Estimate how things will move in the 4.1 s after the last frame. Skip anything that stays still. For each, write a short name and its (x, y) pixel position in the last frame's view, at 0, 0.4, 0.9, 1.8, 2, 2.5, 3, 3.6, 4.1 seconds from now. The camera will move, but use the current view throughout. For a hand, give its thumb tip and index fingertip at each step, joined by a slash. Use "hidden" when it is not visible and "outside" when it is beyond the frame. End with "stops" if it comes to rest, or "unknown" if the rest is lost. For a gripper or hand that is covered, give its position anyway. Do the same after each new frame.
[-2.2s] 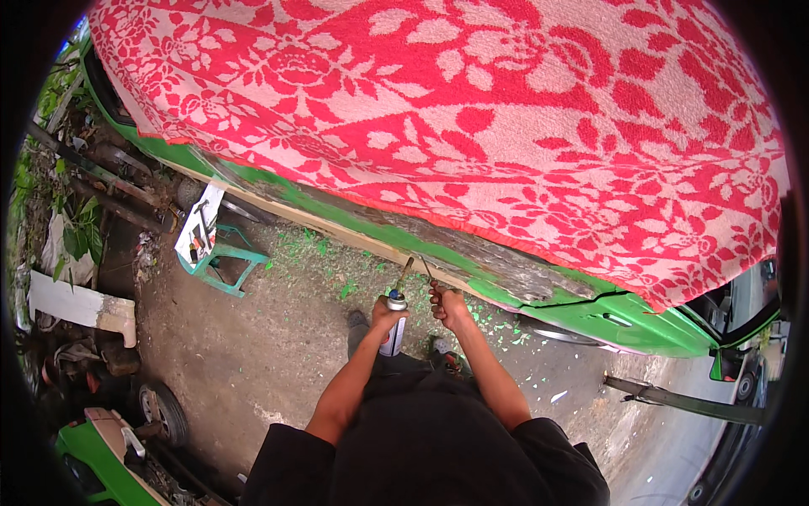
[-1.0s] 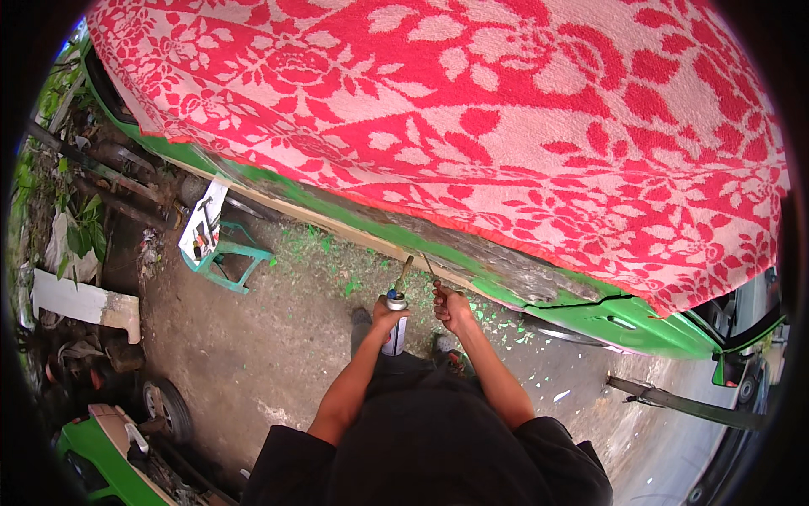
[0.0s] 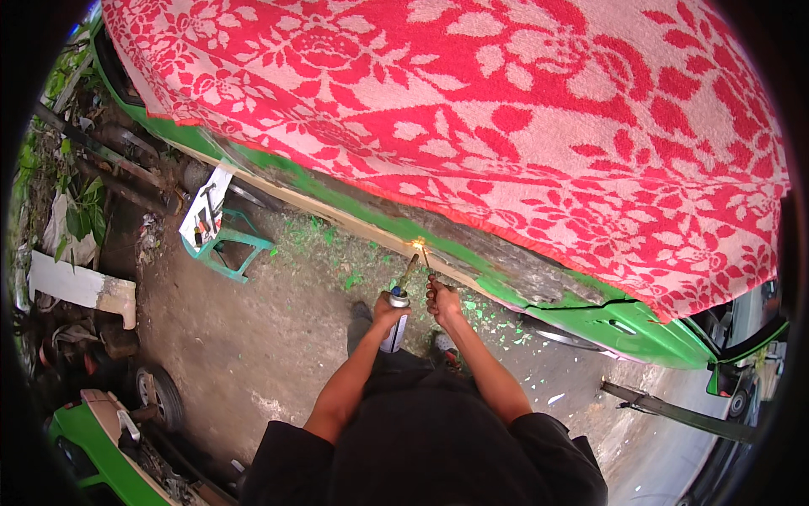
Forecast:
gas canister blowtorch: (398, 300) (401, 301) (398, 297) (390, 294) (392, 299) (394, 306) (388, 321) (382, 325) (373, 319)
left hand: (412, 311)/(398, 298) (412, 312)/(399, 298) (411, 309)/(396, 296) (402, 305)/(388, 294) (404, 308)/(390, 296) (405, 315)/(389, 303) (404, 330)/(387, 318) (397, 333)/(381, 321) (388, 327)/(373, 315)
right hand: (435, 281)/(430, 283) (434, 281)/(429, 282) (433, 279)/(428, 281) (424, 277)/(420, 278) (426, 278)/(422, 279) (424, 274)/(420, 275) (425, 271)/(423, 276) (430, 263)/(426, 265) (423, 265)/(421, 267)

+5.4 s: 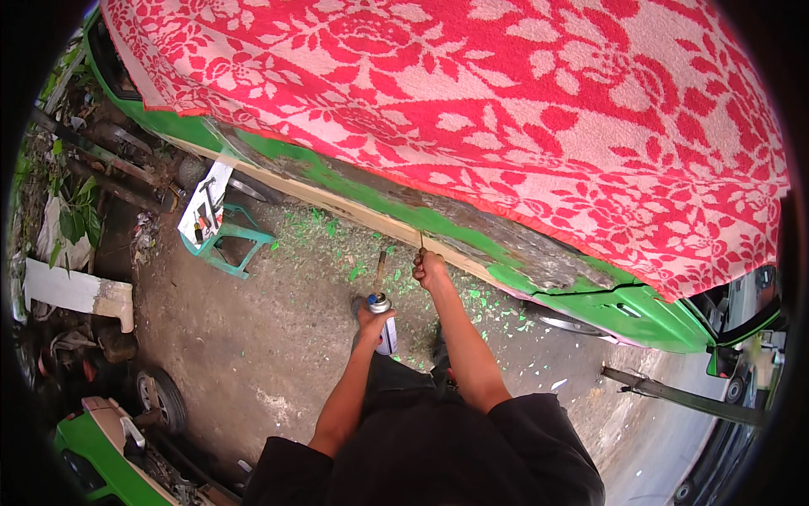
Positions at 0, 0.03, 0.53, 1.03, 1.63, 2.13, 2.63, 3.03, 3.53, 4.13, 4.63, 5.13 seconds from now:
gas canister blowtorch: (378, 305) (380, 304) (355, 286) (345, 285) stops
thin metal scraper: (422, 249) (432, 252) (439, 251) (440, 248) (435, 257) (431, 256) (431, 255) (422, 252) (431, 257) (434, 259) (431, 255) (429, 254)
left hand: (395, 312)/(381, 302) (396, 311)/(381, 301) (368, 295)/(356, 282) (354, 294)/(343, 280) (355, 290)/(345, 276) (357, 289)/(348, 274) (352, 290)/(343, 273) (355, 290)/(346, 274) (352, 293)/(345, 276) (347, 295)/(338, 280) (344, 297)/(329, 277) (346, 298)/(331, 277)

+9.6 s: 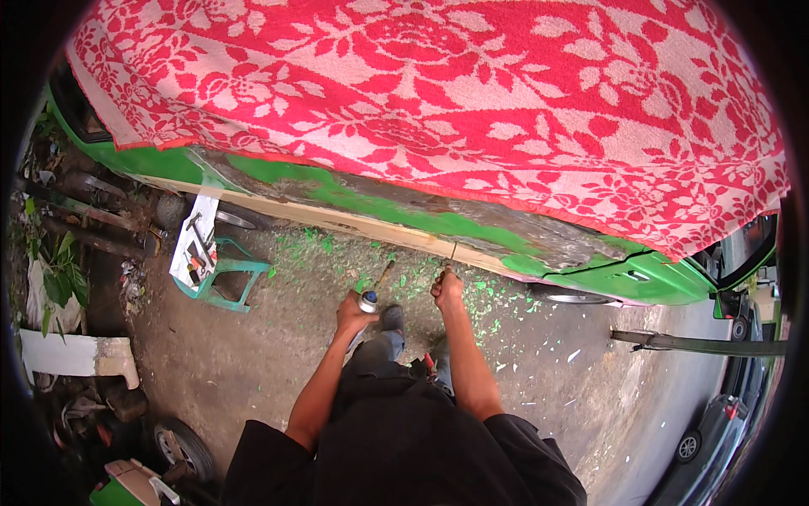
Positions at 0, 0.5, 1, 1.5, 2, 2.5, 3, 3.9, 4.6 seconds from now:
gas canister blowtorch: (368, 304) (379, 299) (412, 297) (432, 289) (431, 284) (427, 287) (428, 292) stops
thin metal scraper: (450, 263) (456, 272) (481, 271) (476, 264) (467, 260) (465, 260) (470, 262) stops
left hand: (377, 318)/(359, 297) (388, 313)/(371, 295) (421, 312)/(403, 297) (445, 300)/(427, 290) (440, 298)/(421, 286) (439, 301)/(418, 288) stops
right hand: (443, 266)/(441, 270) (458, 278)/(454, 286) (479, 279)/(476, 278) (479, 270)/(476, 268) (467, 264)/(465, 266) (465, 266)/(464, 266) (470, 263)/(469, 265) (476, 272)/(472, 271) (473, 276)/(467, 278)

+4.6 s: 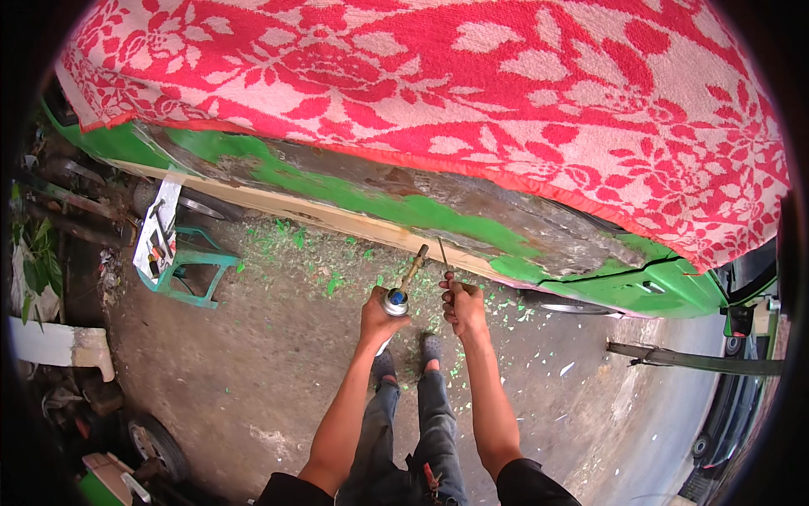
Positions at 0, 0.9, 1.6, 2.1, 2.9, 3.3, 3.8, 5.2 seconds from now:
gas canister blowtorch: (396, 304) (391, 305) (390, 304) (387, 302) (388, 302) (382, 301) (380, 304) (380, 313)
thin metal scraper: (447, 269) (443, 270) (433, 269) (431, 266) (433, 267) (426, 265) stops
left hand: (407, 318)/(388, 298) (405, 318)/(386, 300) (404, 316)/(385, 298) (401, 314)/(382, 296) (401, 314)/(383, 296) (395, 313)/(377, 295) (394, 315)/(376, 299) (393, 322)/(374, 307)
right hand: (451, 281)/(443, 284) (448, 286)/(441, 286) (437, 281)/(429, 283) (435, 279)/(427, 282) (436, 279)/(428, 281) (431, 279)/(423, 280) (430, 275)/(422, 277) (426, 272)/(421, 274)

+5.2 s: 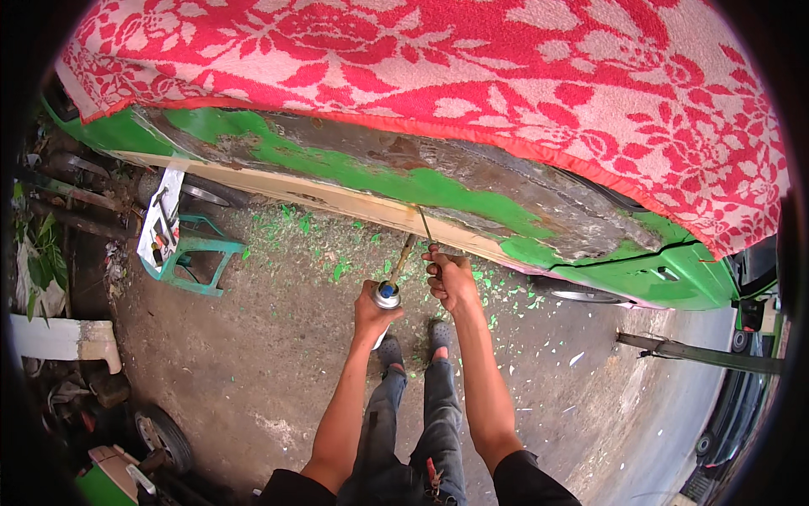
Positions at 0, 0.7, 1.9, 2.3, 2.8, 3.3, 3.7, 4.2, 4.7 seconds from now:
gas canister blowtorch: (387, 296) (382, 299) (375, 316) (357, 328) (361, 326) (355, 322) (359, 318) (352, 318) (350, 319)
left hand: (400, 306)/(381, 289) (399, 310)/(380, 295) (392, 327)/(372, 309) (373, 338)/(352, 324) (377, 337)/(356, 323) (373, 333)/(352, 318) (374, 330)/(352, 315) (370, 328)/(349, 313) (367, 330)/(348, 315)
right hand: (435, 252)/(429, 254) (436, 249)/(431, 250) (436, 256)/(428, 260) (433, 251)/(426, 254) (434, 252)/(426, 255) (426, 250)/(417, 254) (432, 251)/(429, 251) (431, 245)/(429, 243) (426, 242)/(423, 239)

